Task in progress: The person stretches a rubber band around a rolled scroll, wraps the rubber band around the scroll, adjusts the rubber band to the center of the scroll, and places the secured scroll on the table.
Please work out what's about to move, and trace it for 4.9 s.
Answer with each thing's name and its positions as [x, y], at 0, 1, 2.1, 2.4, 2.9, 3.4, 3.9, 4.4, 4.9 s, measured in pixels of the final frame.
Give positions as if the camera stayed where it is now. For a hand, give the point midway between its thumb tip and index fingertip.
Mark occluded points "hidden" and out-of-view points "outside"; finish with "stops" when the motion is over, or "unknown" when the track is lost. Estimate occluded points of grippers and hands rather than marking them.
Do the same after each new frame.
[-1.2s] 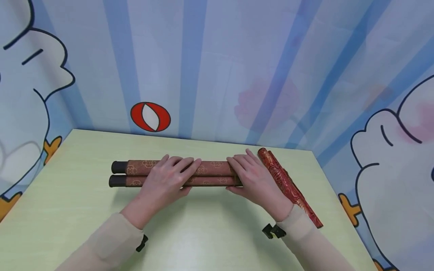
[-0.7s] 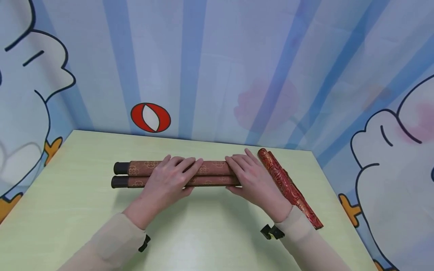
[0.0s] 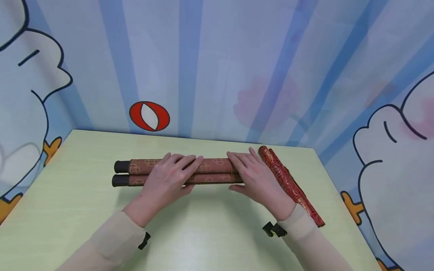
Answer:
brown patterned scroll with black ends: [197, 172] [203, 173] [205, 169] [205, 168] [204, 167] [204, 166] stops
yellow rubber band: [231, 176] [242, 180] [244, 176] [244, 175] [241, 175] [240, 172] [238, 171] stops
left hand: [199, 170] [186, 167] [190, 165] [190, 164] [188, 163] [191, 163] stops
right hand: [227, 169] [238, 173] [238, 168] [240, 168] [239, 166] [233, 165] [231, 164] [236, 163] [232, 163]

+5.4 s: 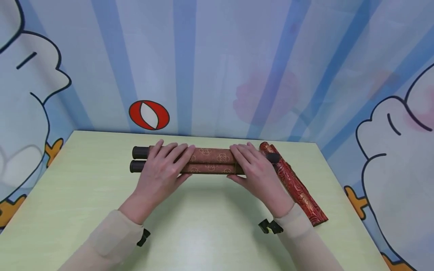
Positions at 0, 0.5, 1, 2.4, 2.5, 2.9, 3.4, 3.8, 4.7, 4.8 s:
yellow rubber band: [236, 166] [237, 167] [235, 166] [230, 168] [227, 167] [229, 166] [226, 166] [225, 167] [219, 164] [218, 165]
left hand: [194, 159] [196, 161] [199, 163] stops
right hand: [228, 160] [231, 162] [235, 163] [224, 162] [226, 163] [223, 162] [225, 161] [219, 161] [217, 161] [221, 162]

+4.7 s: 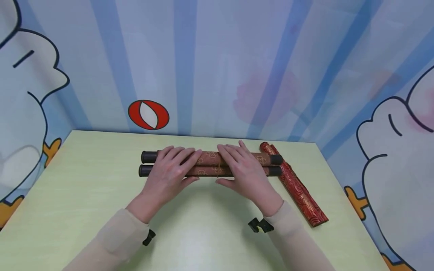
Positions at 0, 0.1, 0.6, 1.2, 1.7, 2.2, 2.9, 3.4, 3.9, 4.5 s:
brown patterned scroll with black ends: [211, 164] [211, 165] [211, 165] [210, 165] [209, 166] [206, 168] [204, 168] [198, 164] [194, 160] [190, 150]
yellow rubber band: [220, 165] [219, 166] [217, 167] [216, 169] [213, 167] [210, 170] [205, 168] [197, 164] [195, 159] [190, 150]
left hand: [201, 164] [200, 164] [203, 164] [203, 164] [200, 165] [199, 168] [195, 166] [189, 163] [187, 160] [182, 150]
right hand: [217, 162] [222, 163] [214, 162] [212, 163] [213, 164] [208, 167] [216, 168] [225, 172] [225, 181] [224, 188]

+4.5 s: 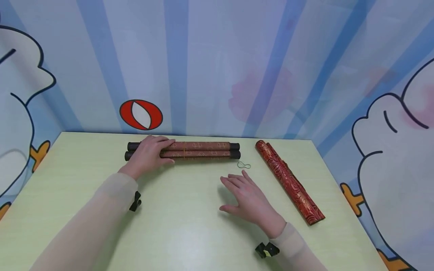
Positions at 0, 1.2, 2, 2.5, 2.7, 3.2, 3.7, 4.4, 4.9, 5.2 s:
green rubber band: [244, 165] [244, 165] [244, 165] [242, 165] [241, 164] [240, 163] [240, 164] [238, 163] [222, 168] [214, 171]
left hand: [177, 151] [174, 148] [176, 153] [181, 161] [183, 165] [185, 168] unknown
right hand: [220, 188] [225, 184] [238, 162] [238, 160] [238, 160] [237, 162] [238, 162] [236, 161] [222, 165] [215, 166]

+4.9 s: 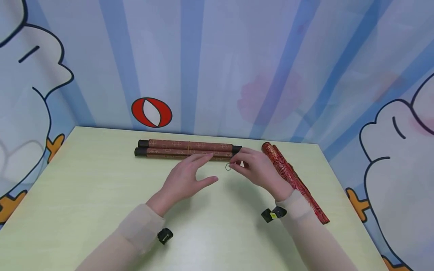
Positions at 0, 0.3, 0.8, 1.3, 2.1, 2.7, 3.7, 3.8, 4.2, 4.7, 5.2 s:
green rubber band: [229, 166] [221, 168] [216, 168] [216, 168] [210, 169] [210, 169] [210, 163] [211, 162] [206, 161] [204, 168] [203, 168]
left hand: [215, 164] [218, 165] [217, 168] [212, 166] [207, 158] [208, 157] [212, 153] [213, 154] [209, 154] [211, 158] [211, 161]
right hand: [229, 164] [222, 165] [219, 166] [220, 167] [215, 176] [214, 178] [212, 176] [212, 176] [220, 173] [243, 168] [270, 165]

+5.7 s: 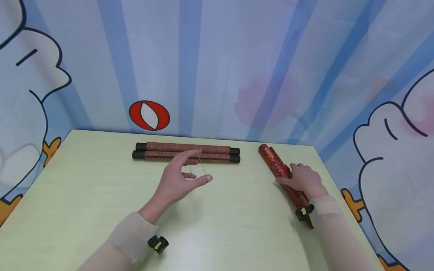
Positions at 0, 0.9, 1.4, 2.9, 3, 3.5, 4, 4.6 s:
shiny red and gold rolled scroll: [289, 185] [287, 182] [287, 182] [284, 167] [281, 166] [266, 163] [258, 163] [248, 164]
right hand: [278, 171] [281, 179] [280, 179] [274, 167] [271, 165] [258, 161] [249, 162] [242, 163]

